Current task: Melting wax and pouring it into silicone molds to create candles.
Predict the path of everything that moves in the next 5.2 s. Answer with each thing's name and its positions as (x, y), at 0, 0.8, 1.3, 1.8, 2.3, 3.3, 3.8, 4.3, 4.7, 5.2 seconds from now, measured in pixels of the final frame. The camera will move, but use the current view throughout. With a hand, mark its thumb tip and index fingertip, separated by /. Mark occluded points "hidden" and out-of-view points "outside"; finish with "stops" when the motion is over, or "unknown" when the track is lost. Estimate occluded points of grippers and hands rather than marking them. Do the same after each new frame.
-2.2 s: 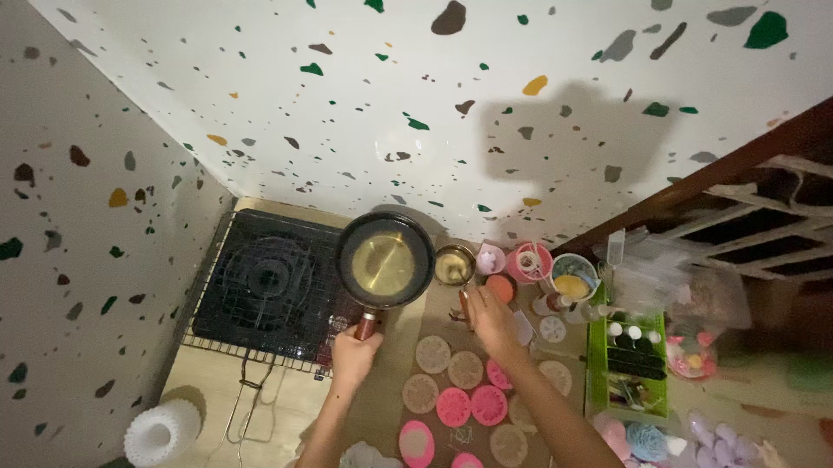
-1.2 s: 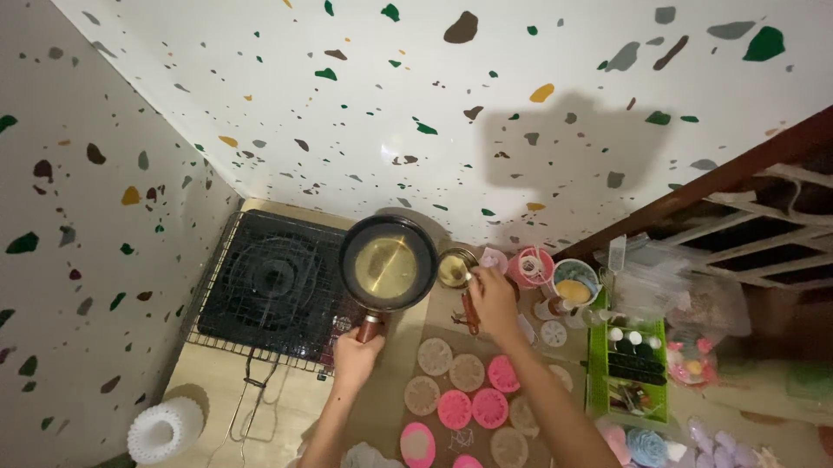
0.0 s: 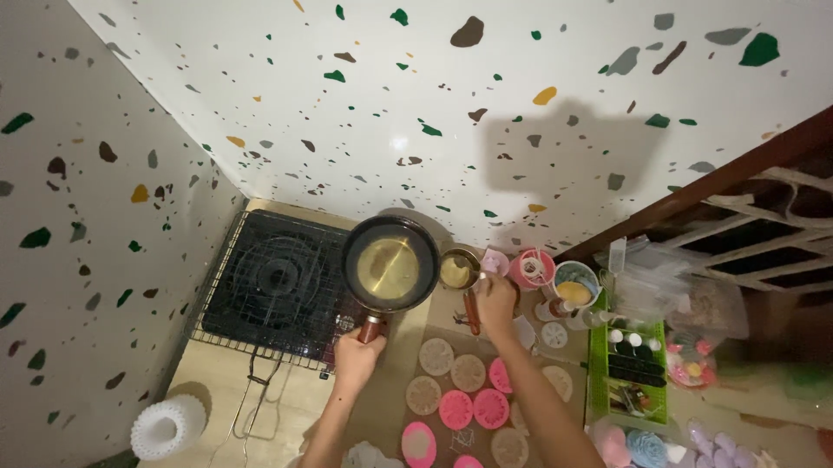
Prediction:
long metal spoon: (475, 273) (477, 284) (449, 270) (463, 269) (495, 269) (461, 260) (462, 269) (492, 265) (488, 276) (476, 263)
right hand: (484, 276)/(482, 275) (492, 307)/(491, 295) (488, 277)/(478, 273) (506, 274)/(496, 274) (542, 274)/(533, 275) (501, 276)/(495, 271) (504, 274)/(496, 271) (536, 271)/(526, 269) (518, 285)/(511, 282) (515, 280)/(509, 274)

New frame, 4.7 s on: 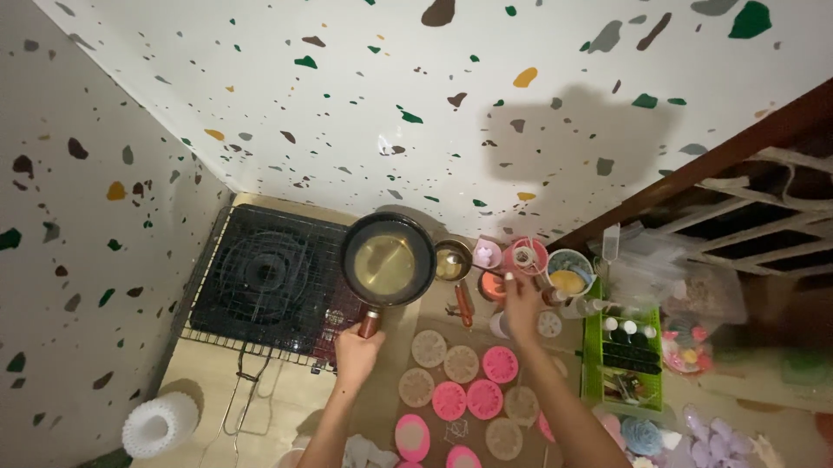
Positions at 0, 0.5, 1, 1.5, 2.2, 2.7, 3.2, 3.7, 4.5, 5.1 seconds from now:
long metal spoon: (480, 268) (467, 255) (448, 266) (493, 263) (467, 253) (442, 268) (479, 267) (487, 266) (442, 264) (467, 262)
right hand: (510, 276)/(504, 273) (507, 271)/(500, 266) (490, 271)/(481, 269) (531, 270)/(521, 271) (511, 268)/(504, 266) (484, 272)/(477, 271) (525, 273)/(520, 268) (520, 278)/(515, 275) (480, 275)/(474, 270) (512, 272)/(506, 272)

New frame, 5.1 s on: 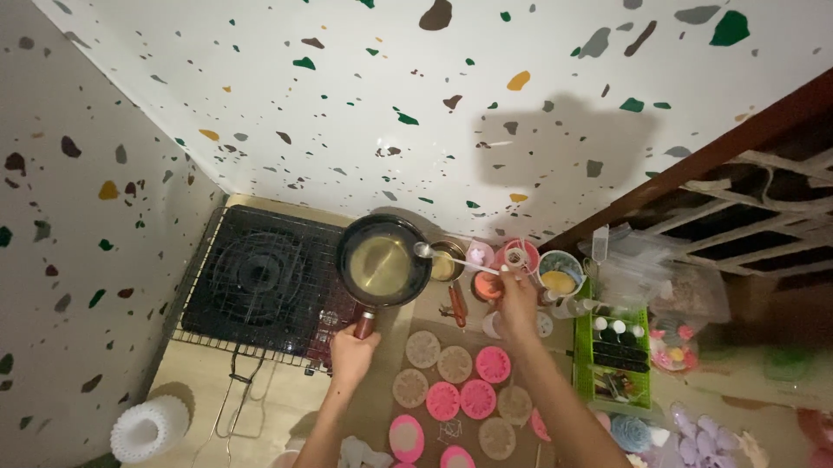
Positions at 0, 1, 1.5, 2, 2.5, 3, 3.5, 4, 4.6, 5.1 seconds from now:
black frying pan with wooden handle: (384, 261) (367, 263) (319, 274) (272, 272) (243, 272) (240, 276) (244, 275) (238, 278) (232, 275) (231, 274)
long metal spoon: (461, 261) (460, 275) (458, 271) (441, 282) (434, 279) (434, 274) (436, 270) (451, 269) (461, 275) (466, 273)
left hand: (375, 334)/(369, 342) (362, 339)/(357, 343) (320, 354)/(317, 359) (274, 349)/(267, 354) (245, 349)/(239, 357) (230, 353)/(226, 356) (233, 352)/(228, 356) (222, 354)/(220, 348) (218, 359)/(196, 348) (209, 372)/(179, 364)
right hand: (506, 271)/(500, 271) (470, 286)/(470, 276) (468, 284)/(469, 273) (456, 306)/(451, 288) (449, 290)/(450, 282) (446, 279)/(450, 272) (446, 273)/(451, 266) (463, 272)/(466, 270) (478, 288)/(479, 279) (486, 288)/(484, 278)

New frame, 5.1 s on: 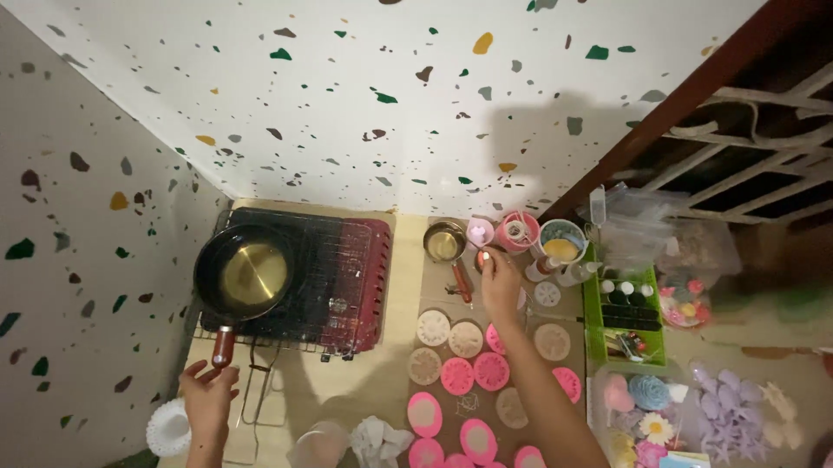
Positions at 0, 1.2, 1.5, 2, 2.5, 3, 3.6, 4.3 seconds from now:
long metal spoon: (469, 246) (471, 240) (467, 243) (451, 252) (448, 247) (457, 240) (451, 246) (444, 261)
left hand: (234, 366)/(205, 363) (224, 367)/(208, 358) (226, 366)/(210, 359) (227, 363)/(212, 355) (227, 366)/(209, 355) (224, 368)/(202, 361) (238, 363)/(223, 353) (243, 361)/(229, 353)
right hand: (490, 257)/(487, 248) (486, 249)/(485, 244) (483, 253)/(480, 246) (465, 258)/(461, 252) (463, 251)/(459, 242) (467, 250)/(466, 242) (470, 269)/(465, 257) (459, 287)/(455, 273)

